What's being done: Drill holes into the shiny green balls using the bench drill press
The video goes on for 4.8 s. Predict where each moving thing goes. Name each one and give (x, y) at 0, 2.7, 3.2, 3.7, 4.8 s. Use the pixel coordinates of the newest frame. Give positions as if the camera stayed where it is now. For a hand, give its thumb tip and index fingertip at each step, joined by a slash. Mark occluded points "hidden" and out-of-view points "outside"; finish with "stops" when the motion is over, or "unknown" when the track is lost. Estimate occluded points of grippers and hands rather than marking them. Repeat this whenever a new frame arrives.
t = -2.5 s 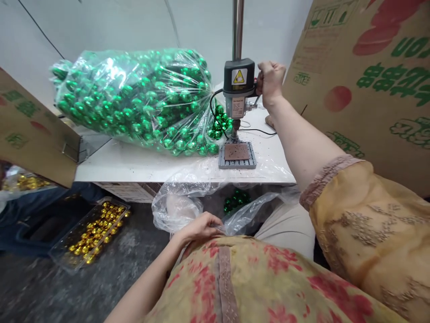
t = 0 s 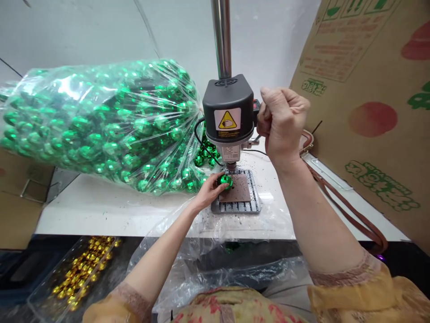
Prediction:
drill press feed lever: (259, 136) (255, 147) (253, 141) (253, 145) (253, 138)
shiny green ball: (226, 181) (235, 184) (234, 183) (244, 262) hidden
left hand: (228, 183)/(226, 172) (240, 189)/(233, 177) (240, 188)/(232, 177) (243, 279)/(254, 275) (214, 168)/(218, 158)
right hand: (259, 79)/(270, 118) (261, 160)/(281, 176) (261, 110)/(269, 141) (265, 106)/(277, 133) (263, 111)/(272, 141)

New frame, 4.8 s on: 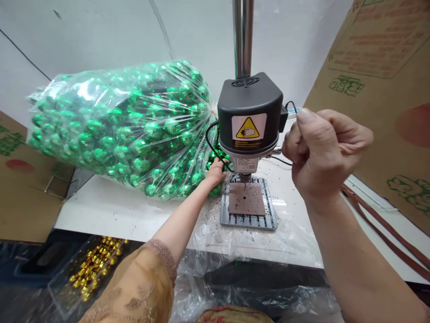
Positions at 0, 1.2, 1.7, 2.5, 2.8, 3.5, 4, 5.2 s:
drill press feed lever: (279, 150) hidden hidden hidden (294, 154) (285, 151) (282, 155) (286, 156)
shiny green ball: (220, 163) hidden outside hidden hidden hidden hidden hidden
shiny green ball: hidden hidden hidden hidden (219, 167) (216, 178) (230, 187) (246, 192)

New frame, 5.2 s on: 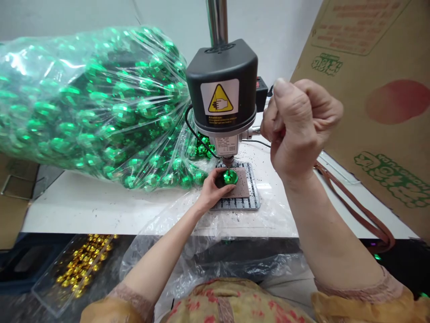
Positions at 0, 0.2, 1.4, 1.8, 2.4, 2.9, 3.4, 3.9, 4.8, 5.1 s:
shiny green ball: (230, 178) (231, 179) (231, 178) (231, 178) (231, 179) (238, 254) hidden hidden hidden hidden
shiny green ball: hidden hidden hidden hidden hidden hidden (205, 159) (204, 157) (213, 173) (222, 176)

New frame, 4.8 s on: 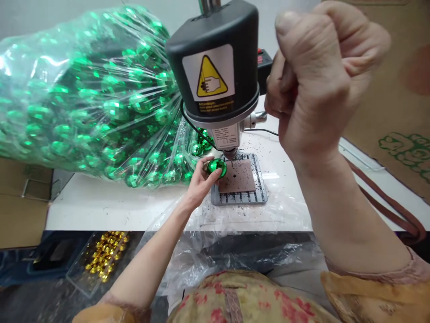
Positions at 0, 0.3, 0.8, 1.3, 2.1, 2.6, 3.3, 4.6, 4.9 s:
drill press feed lever: (265, 114) (273, 114) (274, 114) (262, 118) (258, 124) (263, 125) (258, 117) (259, 113) (259, 112)
shiny green ball: (216, 168) (225, 170) (233, 170) (235, 172) (235, 172) (235, 172) (234, 173) hidden hidden
shiny green ball: hidden hidden hidden hidden hidden hidden hidden (204, 153) (214, 172)
left hand: (223, 169)/(216, 158) (228, 168)/(224, 160) (238, 174)/(230, 161) (241, 178)/(233, 164) (241, 179)/(234, 164) (241, 178)/(235, 164) (240, 177)/(230, 165) (210, 159)/(206, 149) (208, 165)/(210, 164)
right hand: (285, 11)/(309, 74) outside/(305, 81) unknown

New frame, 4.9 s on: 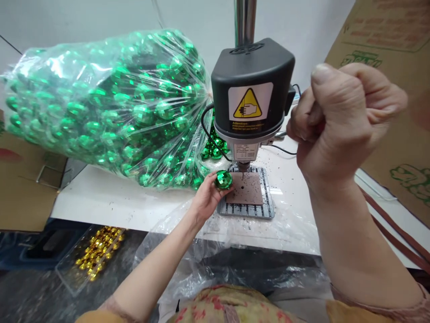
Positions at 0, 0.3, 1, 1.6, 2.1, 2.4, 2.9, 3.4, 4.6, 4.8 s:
drill press feed lever: (284, 134) (286, 135) (289, 135) (286, 136) (282, 139) (281, 141) (282, 143) (285, 137) (285, 133) (287, 134)
shiny green ball: (224, 180) (227, 178) (239, 180) (243, 183) (244, 183) (244, 183) (244, 184) (243, 184) hidden hidden
left hand: (219, 173)/(220, 172) (226, 174)/(221, 170) (242, 182)/(233, 172) (250, 190)/(241, 176) stops
right hand: (311, 74)/(321, 124) (311, 74)/(320, 125) (321, 53)/(321, 120) (309, 100)/(325, 148) (306, 137)/(317, 177) (297, 150)/(316, 181) (288, 160)/(321, 188) (306, 93)/(318, 141) (310, 82)/(320, 132) (312, 80)/(320, 132)

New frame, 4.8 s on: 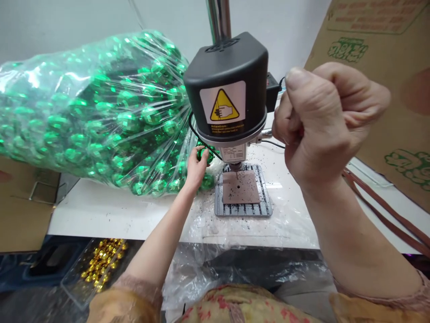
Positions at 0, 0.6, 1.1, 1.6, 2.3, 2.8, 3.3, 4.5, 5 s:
drill press feed lever: (269, 134) (275, 136) (274, 134) (269, 136) (266, 140) (269, 143) hidden (265, 134) (268, 134)
shiny green ball: (204, 154) (231, 177) (237, 182) (239, 182) (239, 182) (240, 182) (239, 182) hidden hidden
left hand: (210, 149)/(207, 148) (234, 181)/(228, 168) (243, 189)/(235, 173) (243, 187)/(236, 174) (244, 188)/(237, 175) (244, 189)/(237, 175) (245, 187)/(236, 175) (204, 156)/(208, 152) (211, 172)/(212, 164)
right hand: (288, 74)/(302, 130) (296, 50)/(311, 124) (292, 58)/(304, 127) (286, 93)/(307, 146) (288, 144)/(305, 176) (279, 163)/(309, 187) unknown

